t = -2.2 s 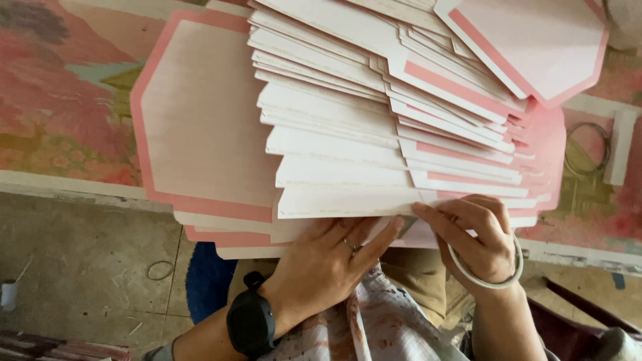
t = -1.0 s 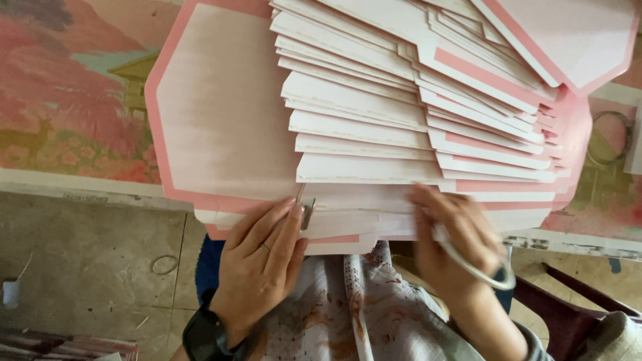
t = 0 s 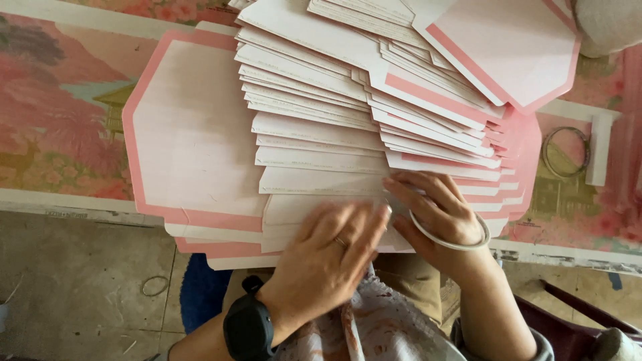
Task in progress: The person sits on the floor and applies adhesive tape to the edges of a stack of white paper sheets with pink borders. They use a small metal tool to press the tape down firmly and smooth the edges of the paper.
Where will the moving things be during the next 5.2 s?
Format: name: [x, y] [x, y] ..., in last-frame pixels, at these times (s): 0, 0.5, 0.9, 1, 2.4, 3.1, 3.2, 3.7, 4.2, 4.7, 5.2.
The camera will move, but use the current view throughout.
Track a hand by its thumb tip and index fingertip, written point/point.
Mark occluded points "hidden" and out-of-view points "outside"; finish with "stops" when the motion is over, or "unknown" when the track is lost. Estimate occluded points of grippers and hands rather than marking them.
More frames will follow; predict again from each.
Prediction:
thin, nearly used-up tape roll: [449, 226] [406, 253] [391, 255] [442, 253] [411, 253] [441, 245] [440, 248] [451, 243] [436, 288] [379, 244] [439, 247]
small metal blade: [382, 208] [294, 198] [263, 222] [266, 218] [319, 203] [304, 217] [348, 218] [393, 236] [385, 218] [263, 220] [405, 211]
left hand: [372, 250]/[380, 211] [288, 232]/[287, 201] [266, 245]/[256, 221] [264, 244]/[258, 216] [311, 237]/[312, 204] [303, 248]/[299, 215] [330, 255]/[339, 220] [379, 270]/[391, 231] [375, 238]/[384, 213] [262, 244]/[257, 221] [371, 248]/[397, 211]
right hand: [394, 211]/[390, 183] [351, 232]/[341, 219] [342, 224]/[331, 210] [397, 211]/[396, 201] [353, 230]/[341, 218] [392, 205]/[392, 203] [392, 205]/[390, 208] [404, 205]/[394, 189] [370, 276]/[368, 270] [329, 223]/[319, 204] [395, 221]/[385, 213]

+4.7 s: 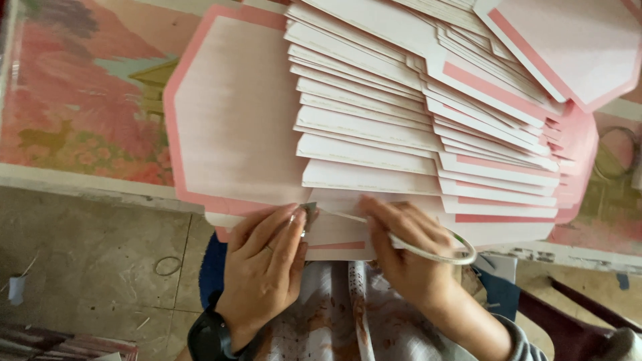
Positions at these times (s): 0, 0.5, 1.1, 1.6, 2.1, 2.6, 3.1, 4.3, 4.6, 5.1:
thin, nearly used-up tape roll: [432, 246] [492, 250] [495, 236] [507, 297] [417, 254] [493, 258] [515, 256] [447, 258] [491, 253] [511, 259]
small metal blade: [308, 215] [463, 213] [433, 230] [444, 205] [316, 218] [368, 218] [449, 249] [311, 217] [332, 214] [432, 242]
left hand: [305, 239]/[304, 216] [421, 249]/[460, 214] [410, 259]/[433, 226] [429, 238]/[447, 199] [308, 245]/[311, 217] [356, 248]/[367, 218] [415, 272]/[452, 248] [306, 242]/[306, 214] [330, 246]/[329, 213] [414, 274]/[440, 241]
right hand: [376, 221]/[368, 201] [444, 221]/[432, 212] [450, 195]/[438, 183] [442, 251]/[432, 244] [365, 215]/[348, 200] [438, 208]/[440, 204] [474, 208]/[451, 202] [389, 218]/[382, 204] [440, 206]/[439, 203] [471, 217]/[450, 206]

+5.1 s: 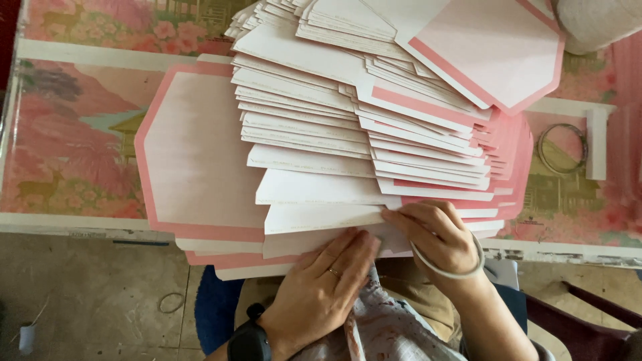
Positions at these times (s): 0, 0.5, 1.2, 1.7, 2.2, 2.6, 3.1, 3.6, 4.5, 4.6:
thin, nearly used-up tape roll: [447, 254] [445, 289] [423, 259] [428, 262] [434, 249] [451, 246] [377, 257] [458, 246] [450, 265] [433, 246]
small metal blade: [376, 245] [379, 214] [269, 240] [388, 227] [377, 233] [354, 207] [257, 230] [262, 244] [378, 249] [374, 241]
left hand: [366, 278]/[377, 243] [390, 252]/[378, 207] [268, 260]/[262, 236] [375, 254]/[385, 222] [361, 259]/[372, 235] [375, 253]/[353, 206] [250, 261]/[245, 235] [261, 265]/[256, 241] [366, 281]/[373, 243] [367, 276]/[371, 238]
right hand: [411, 218]/[389, 210] [392, 250]/[382, 236] [373, 224]/[369, 212] [388, 232]/[380, 221] [391, 215]/[379, 205] [396, 233]/[392, 209] [323, 237]/[310, 227] [401, 219]/[398, 211] [414, 216]/[385, 210] [394, 204]/[372, 197]

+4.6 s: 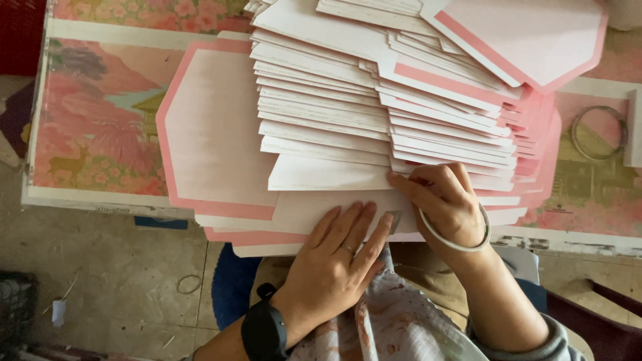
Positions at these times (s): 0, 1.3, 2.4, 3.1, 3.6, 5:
thin, nearly used-up tape roll: [454, 227] [451, 236] [447, 213] [534, 246] [610, 186] [599, 132]
small metal blade: [393, 221] [303, 219] [389, 213] [349, 205] [309, 225] [236, 163]
stack of pink-bordered white sheets: [347, 140] [339, 134] [338, 139] [332, 133] [332, 133] [350, 144]
left hand: [385, 256]/[391, 217] [306, 243]/[294, 217] [378, 244]/[384, 209] [339, 235]/[348, 203] [299, 242]/[308, 204] [282, 215]/[231, 161]
right hand: [415, 184]/[392, 176] [401, 199]/[402, 195] [398, 225]/[392, 183] [506, 224]/[484, 189] [588, 188]/[601, 188] [528, 208]/[548, 178]

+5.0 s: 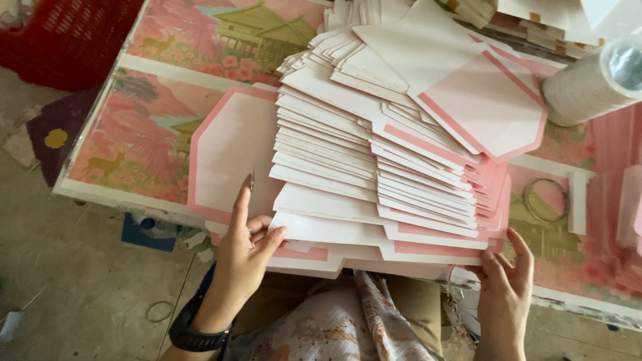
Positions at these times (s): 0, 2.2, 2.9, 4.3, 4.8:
small metal blade: [251, 182] hidden [582, 85] [568, 119] [453, 149]
stack of pink-bordered white sheets: [346, 180] [338, 166] stops
full white tape roll: hidden hidden hidden [567, 194] [458, 214]
stack of tape rolls in clear plastic sleeve: [594, 85] [593, 147] [574, 161] [574, 155] [574, 155]
left hand: [281, 231]/[247, 179] [442, 144]/[443, 156] [581, 146]/[584, 82] [560, 156]/[558, 117] [449, 211]/[464, 145]
right hand: [489, 256]/[506, 233] [638, 162]/outside outside [637, 229]/[590, 205] [468, 253]/[455, 225]

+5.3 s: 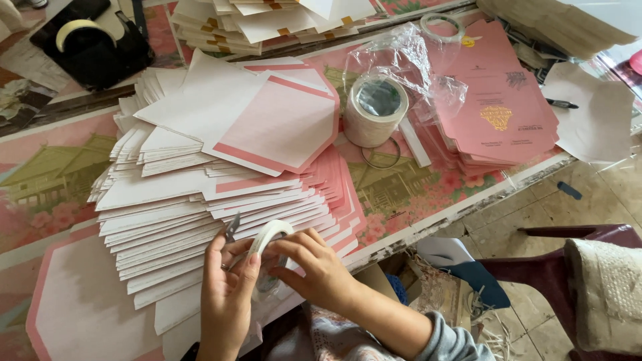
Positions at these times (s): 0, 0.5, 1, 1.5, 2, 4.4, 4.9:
small metal blade: [233, 227] [141, 225] [201, 224] [216, 241] [247, 246] [232, 292] [221, 311]
full white tape roll: [269, 256] [195, 248] [240, 237] [247, 255] [256, 265] [262, 330] hidden
clear plastic film scrap: [263, 319] [400, 212] [367, 190] [367, 190] [367, 190] hidden hidden
left hand: [254, 258]/[236, 228] [149, 248]/[155, 240] [256, 272]/[198, 221] [270, 285]/[215, 234] [276, 299]/[234, 246] [234, 357]/[241, 284] outside/[229, 297]
right hand: [269, 269]/[271, 247] [419, 210]/[417, 195] [328, 219]/[317, 212] [265, 277]/[269, 271] [270, 284]/[270, 281] unknown

